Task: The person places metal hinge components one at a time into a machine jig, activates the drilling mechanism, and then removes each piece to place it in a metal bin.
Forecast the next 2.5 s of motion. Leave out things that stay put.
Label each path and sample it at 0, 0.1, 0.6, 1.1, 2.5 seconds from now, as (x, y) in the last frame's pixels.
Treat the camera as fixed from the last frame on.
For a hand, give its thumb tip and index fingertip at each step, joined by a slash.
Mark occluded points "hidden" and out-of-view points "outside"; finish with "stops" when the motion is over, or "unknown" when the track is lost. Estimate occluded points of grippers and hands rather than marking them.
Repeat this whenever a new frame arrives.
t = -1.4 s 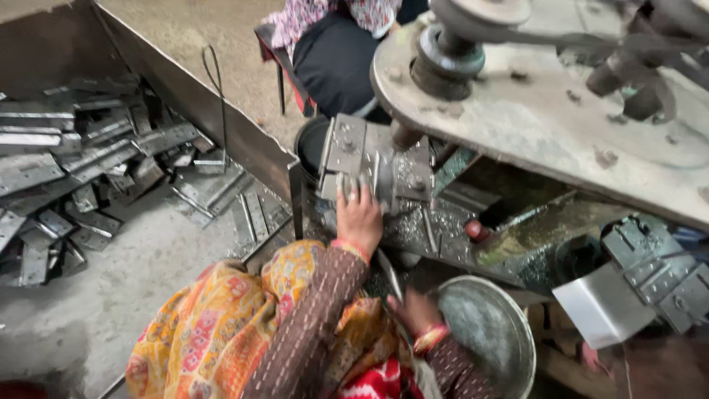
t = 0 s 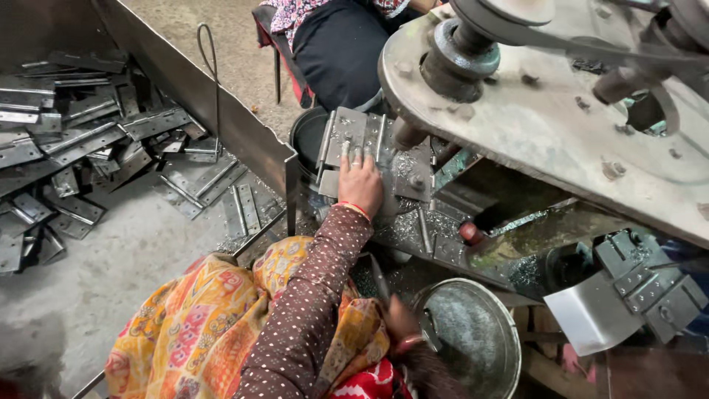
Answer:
steel hinge: (181, 193) (181, 193) (181, 193) (172, 221) (274, 193)
bent metal lever handle: (379, 278) (379, 281) (395, 264) (403, 268) (396, 262)
left hand: (377, 175)/(372, 163) (378, 178)/(376, 171) (227, 191)/(221, 175) (152, 224)/(153, 223) (246, 210)/(253, 179)
right hand: (375, 303)/(389, 303) (370, 304)/(382, 304) (395, 291)/(407, 287) (400, 292)/(410, 294) (397, 292)/(415, 290)

